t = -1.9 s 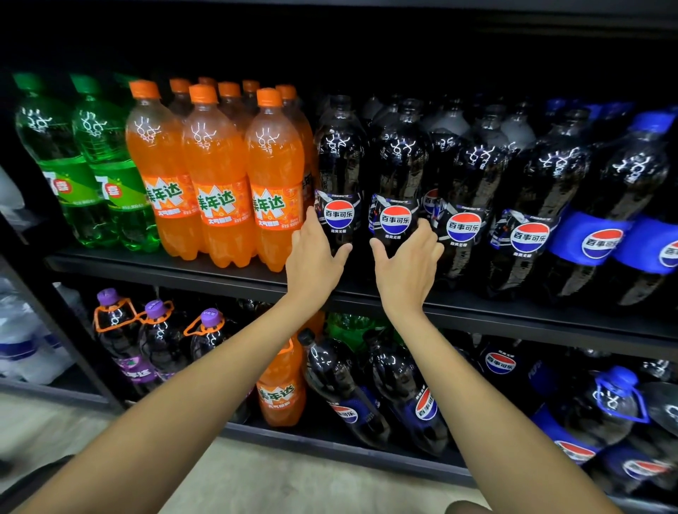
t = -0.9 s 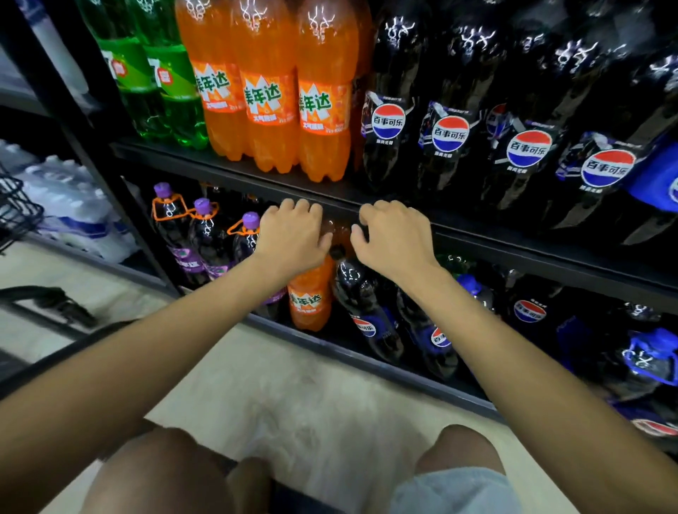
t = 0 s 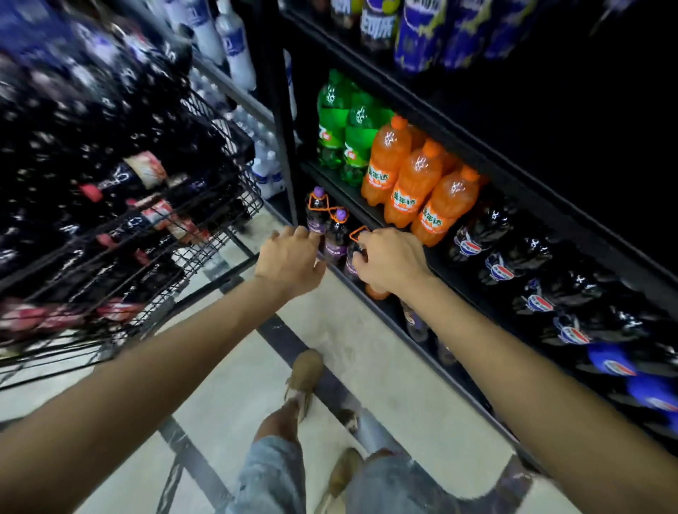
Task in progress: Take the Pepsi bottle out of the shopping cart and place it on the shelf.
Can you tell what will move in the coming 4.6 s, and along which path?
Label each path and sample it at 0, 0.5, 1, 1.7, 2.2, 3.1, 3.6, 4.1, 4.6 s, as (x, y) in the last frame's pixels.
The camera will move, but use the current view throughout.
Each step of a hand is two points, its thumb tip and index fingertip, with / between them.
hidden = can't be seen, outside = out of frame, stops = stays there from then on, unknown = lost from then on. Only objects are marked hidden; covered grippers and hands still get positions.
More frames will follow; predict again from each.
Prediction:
small Pepsi bottle with blue-black label: hidden hidden outside outside outside outside outside outside (48, 40)
small black-label Pepsi bottle: hidden hidden (121, 61) (121, 61) (121, 61) (105, 62) (100, 63) (65, 34) (115, 42)
left hand: (323, 255)/(311, 237) (148, 224)/(123, 209) outside outside outside outside outside outside outside
right hand: (355, 247)/(365, 248) (197, 194)/(221, 191) outside/(29, 139) outside/(21, 42) (72, 39)/(83, 18) (88, 70)/(110, 39) (88, 72)/(101, 34) (39, 43)/(66, 11) (62, 15)/(75, 15)

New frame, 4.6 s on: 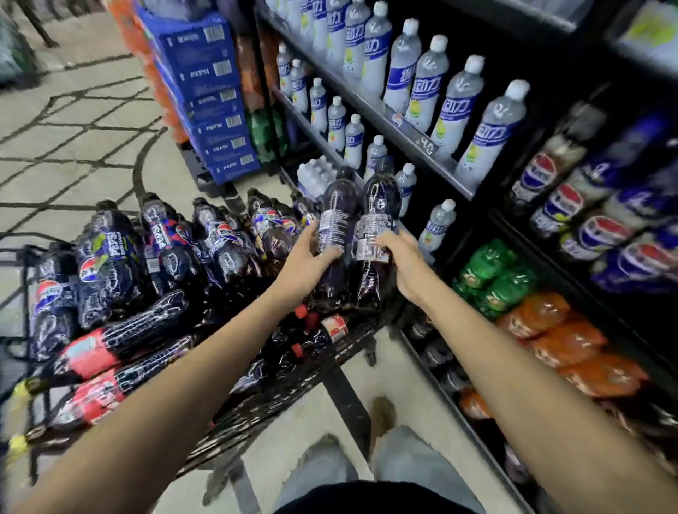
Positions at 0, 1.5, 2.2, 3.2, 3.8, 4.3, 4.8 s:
small Pepsi bottle with blue-black label: (336, 233) outside outside outside outside outside outside
small black-label Pepsi bottle: (375, 235) outside outside outside outside outside outside
left hand: (338, 246)/(329, 219) outside outside outside outside outside outside
right hand: (370, 238)/(367, 228) outside outside outside outside outside outside

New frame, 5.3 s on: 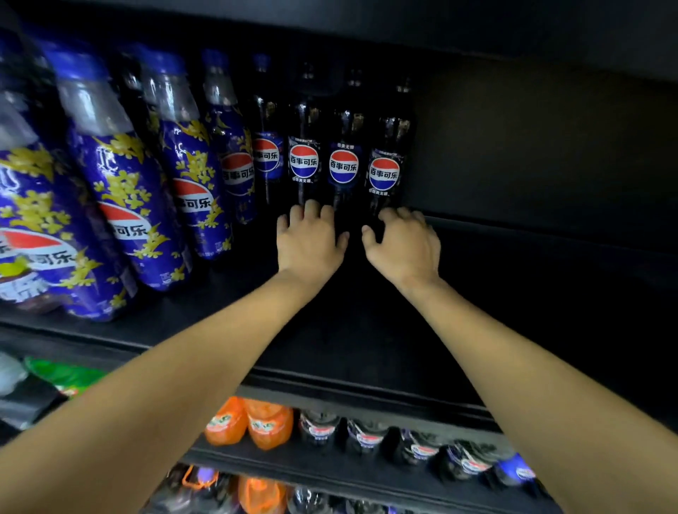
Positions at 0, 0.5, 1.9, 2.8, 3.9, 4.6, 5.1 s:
left hand: (344, 229)/(324, 207) (318, 352)/(288, 302) unknown
right hand: (366, 223)/(382, 215) (368, 351)/(382, 316) unknown

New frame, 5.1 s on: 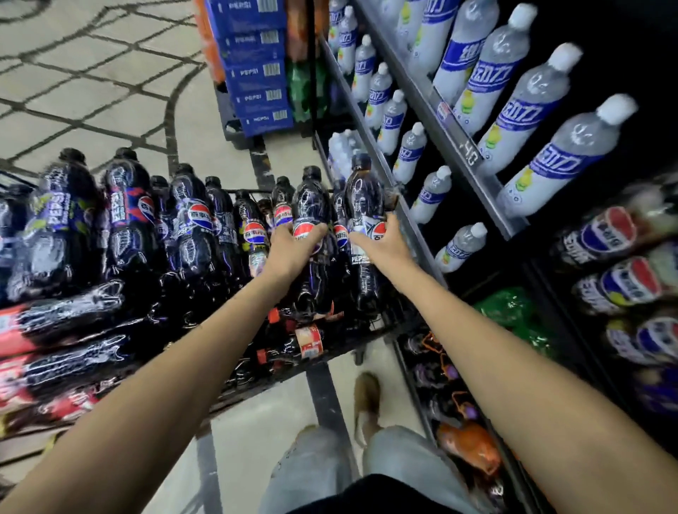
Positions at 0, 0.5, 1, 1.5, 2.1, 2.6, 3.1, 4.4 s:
small black-label Pepsi bottle: (310, 235) (392, 340) outside outside outside outside outside outside
small black-label Pepsi bottle: (366, 226) (449, 359) outside outside outside outside outside outside
left hand: (324, 222)/(296, 227) (419, 330)/(394, 314) outside outside outside outside outside outside
right hand: (347, 230)/(381, 209) (423, 340)/(455, 329) outside outside outside outside outside outside

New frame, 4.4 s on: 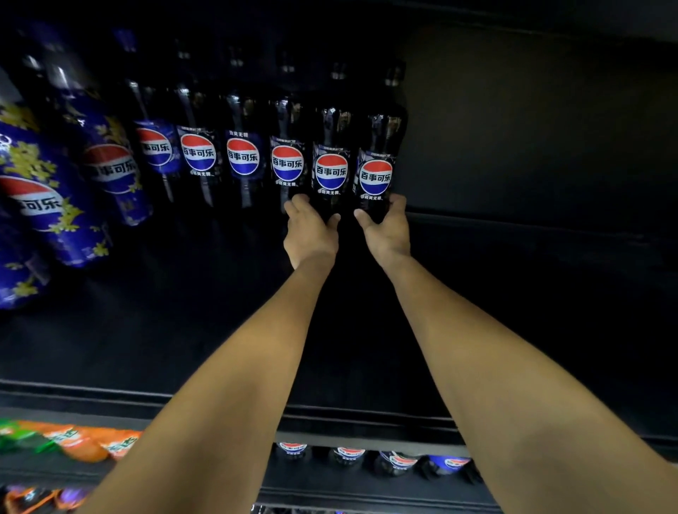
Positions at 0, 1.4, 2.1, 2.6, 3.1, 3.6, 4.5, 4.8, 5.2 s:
small black-label Pepsi bottle: (332, 159) (333, 173) stops
small black-label Pepsi bottle: (377, 162) (380, 178) stops
left hand: (335, 212)/(306, 201) (298, 269)/(276, 240) unknown
right hand: (358, 210)/(383, 197) (335, 262)/(353, 246) unknown

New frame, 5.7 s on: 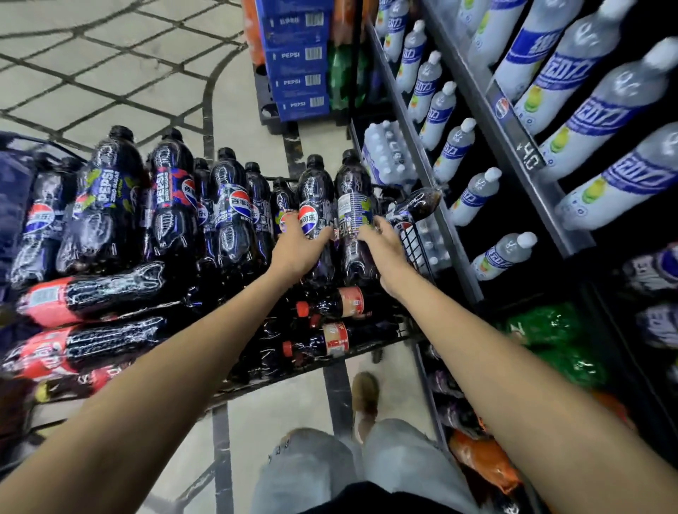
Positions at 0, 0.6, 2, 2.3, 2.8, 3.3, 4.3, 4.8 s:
small black-label Pepsi bottle: (315, 218) (404, 325) outside outside outside outside outside outside
small lime Pepsi bottle: (355, 216) (459, 348) outside hidden outside outside outside outside
left hand: (330, 224)/(308, 223) (413, 373)/(395, 342) unknown
right hand: (354, 227)/(363, 216) (443, 376)/(450, 359) unknown

